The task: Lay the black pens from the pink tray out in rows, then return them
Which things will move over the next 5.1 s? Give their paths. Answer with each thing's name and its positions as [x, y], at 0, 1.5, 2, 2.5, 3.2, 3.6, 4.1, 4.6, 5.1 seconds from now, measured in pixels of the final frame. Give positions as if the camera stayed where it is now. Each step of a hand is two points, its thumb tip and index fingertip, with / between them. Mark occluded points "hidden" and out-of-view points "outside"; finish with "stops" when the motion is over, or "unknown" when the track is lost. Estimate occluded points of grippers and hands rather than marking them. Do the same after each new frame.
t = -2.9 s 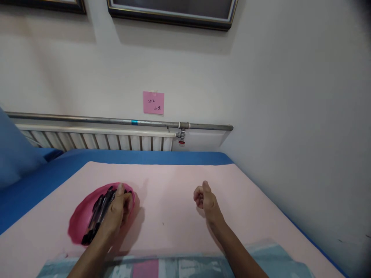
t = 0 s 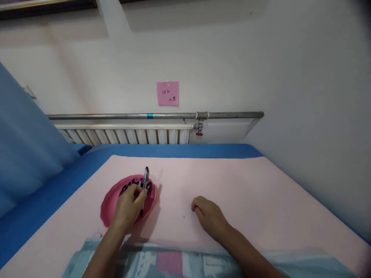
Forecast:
black pen: [144, 190] [189, 217] [191, 219] [199, 234] [174, 210] [169, 216] [166, 218] [163, 218] [163, 216]
pen cap: [146, 175] [194, 203] [194, 204] [215, 190] [202, 194] [192, 198] [177, 209] [172, 211] [166, 211]
left hand: [147, 190]/[145, 197] [196, 209]/[189, 218] [195, 210]/[194, 220] [203, 222]/[201, 231] [180, 201]/[178, 205] [173, 208]/[172, 208] [169, 214]/[169, 211] [165, 216]/[166, 213] [163, 218]/[160, 219]

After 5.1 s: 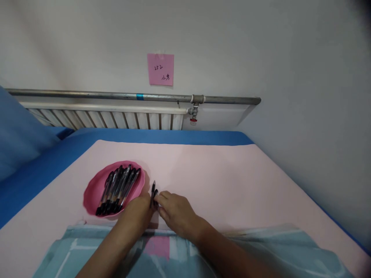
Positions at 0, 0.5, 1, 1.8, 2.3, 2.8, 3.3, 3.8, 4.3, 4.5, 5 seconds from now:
black pen: hidden hidden hidden [111, 187] [112, 176] [160, 193] [174, 207] [180, 212] [171, 211] [168, 207] [164, 203]
pen cap: hidden hidden hidden hidden [119, 158] [167, 178] [178, 187] [182, 182] [186, 177] stops
left hand: [152, 203]/[150, 204] [154, 202]/[151, 203] [151, 197]/[151, 196] [116, 177]/[113, 182] [116, 170]/[119, 172] [165, 185]/[166, 191] [178, 193]/[178, 203] [185, 199]/[185, 211] [174, 192]/[178, 196] [172, 191]/[176, 196] [171, 190]/[172, 189]
right hand: [161, 208]/[156, 204] [160, 207]/[156, 204] [160, 205]/[155, 202] [165, 201]/[157, 197] [165, 201]/[157, 199] [178, 179]/[171, 184] [179, 181]/[169, 191] unknown

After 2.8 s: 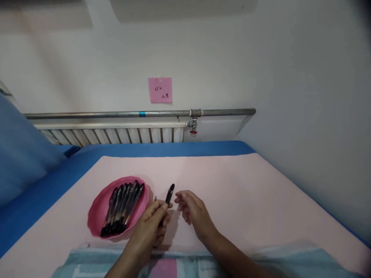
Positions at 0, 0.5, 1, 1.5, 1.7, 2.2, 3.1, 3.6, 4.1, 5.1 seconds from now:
black pen: [154, 220] [154, 220] [154, 220] [154, 220] [154, 220] [154, 220] [154, 220] [154, 220] [154, 208] [155, 207]
black pen: [164, 210] [178, 225] [185, 230] [176, 229] [173, 225] [168, 221] [167, 222] [168, 221] [165, 222] [162, 223]
pen cap: [170, 193] [181, 203] [186, 197] [190, 192] [188, 193] [188, 192] [172, 213] [171, 213] [168, 213] [170, 209]
left hand: [168, 202]/[170, 207] [182, 210]/[182, 221] [189, 215]/[190, 229] [178, 209]/[182, 212] [176, 208]/[180, 212] [174, 207]/[176, 205] [166, 203]/[165, 202] [160, 220]/[160, 221] [162, 221]/[160, 221] [158, 223]/[156, 222]
right hand: [182, 194]/[175, 199] [182, 197]/[173, 207] unknown

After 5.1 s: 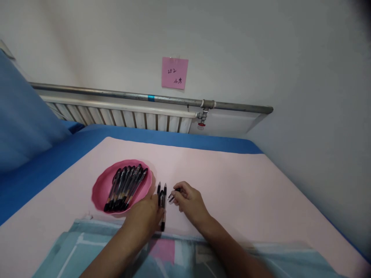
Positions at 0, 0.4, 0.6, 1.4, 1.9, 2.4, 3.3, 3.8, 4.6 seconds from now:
black pen: hidden hidden hidden hidden hidden [112, 187] [160, 194] [175, 205] [170, 212]
pen cap: hidden hidden hidden hidden hidden [117, 174] [170, 180] [183, 191] [187, 197]
left hand: [160, 206]/[158, 205] [161, 206]/[158, 205] [161, 206]/[158, 205] [160, 206]/[158, 204] [159, 204]/[158, 204] [116, 178]/[115, 180] [165, 189]/[166, 187] [181, 196]/[177, 206] [176, 196]/[176, 205]
right hand: [173, 191]/[173, 190] [183, 195]/[178, 198] [182, 191]/[176, 191] [176, 198]/[169, 196] [174, 199]/[167, 197] [177, 192]/[172, 195] [182, 183]/[175, 187] [182, 184]/[177, 195] [182, 191]/[184, 196]

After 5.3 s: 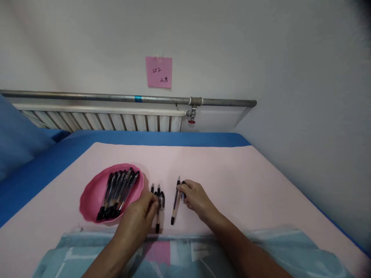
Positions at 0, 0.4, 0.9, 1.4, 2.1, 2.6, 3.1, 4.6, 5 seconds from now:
black pen: [176, 201] [170, 209] [169, 209] [166, 209] stops
pen cap: [184, 191] [174, 194] [173, 207] [172, 205] [177, 197] [176, 199] [175, 198] [173, 201] [169, 201]
left hand: [157, 202]/[158, 207] [167, 216]/[168, 226] [159, 210]/[159, 219] [163, 215]/[165, 223] [161, 216]/[163, 221] [170, 223]/[168, 226] [171, 222]/[170, 228] [168, 220]/[169, 225] [168, 220]/[169, 225]
right hand: [179, 186]/[182, 191] [170, 193]/[173, 198] [171, 211]/[172, 214] [171, 209]/[172, 213] [175, 205]/[173, 187] [180, 209]/[174, 196] [178, 208]/[175, 197] [173, 199]/[173, 198] [171, 199]/[171, 202]

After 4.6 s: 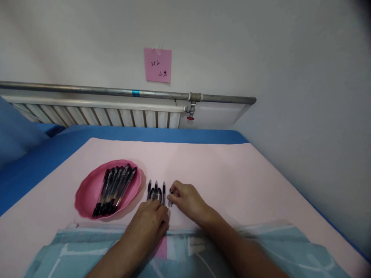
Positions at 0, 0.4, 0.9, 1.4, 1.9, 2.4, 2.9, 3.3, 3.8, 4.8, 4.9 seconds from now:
black pen: hidden hidden hidden [103, 190] [102, 189] [161, 200] [165, 203] [161, 207] [168, 209] [170, 201] [171, 201]
pen cap: hidden hidden hidden [106, 176] [104, 175] [171, 186] [176, 186] [184, 192] [180, 202] [180, 211] [181, 211]
left hand: [165, 216]/[167, 221] [165, 216]/[166, 221] [148, 193]/[150, 194] [102, 185]/[99, 184] [105, 182]/[103, 179] [165, 195]/[165, 199] [170, 196]/[171, 206] [166, 196]/[171, 202] [167, 197]/[172, 213] [175, 220]/[177, 222] [175, 219]/[176, 222]
right hand: [170, 196]/[171, 195] [168, 195]/[169, 198] [174, 184]/[175, 190] [173, 187]/[174, 192] [173, 188]/[174, 193] [173, 175]/[167, 182] [174, 177]/[176, 187] [183, 180]/[184, 186] [172, 189]/[177, 196] [174, 201]/[175, 206] [174, 202]/[175, 207]

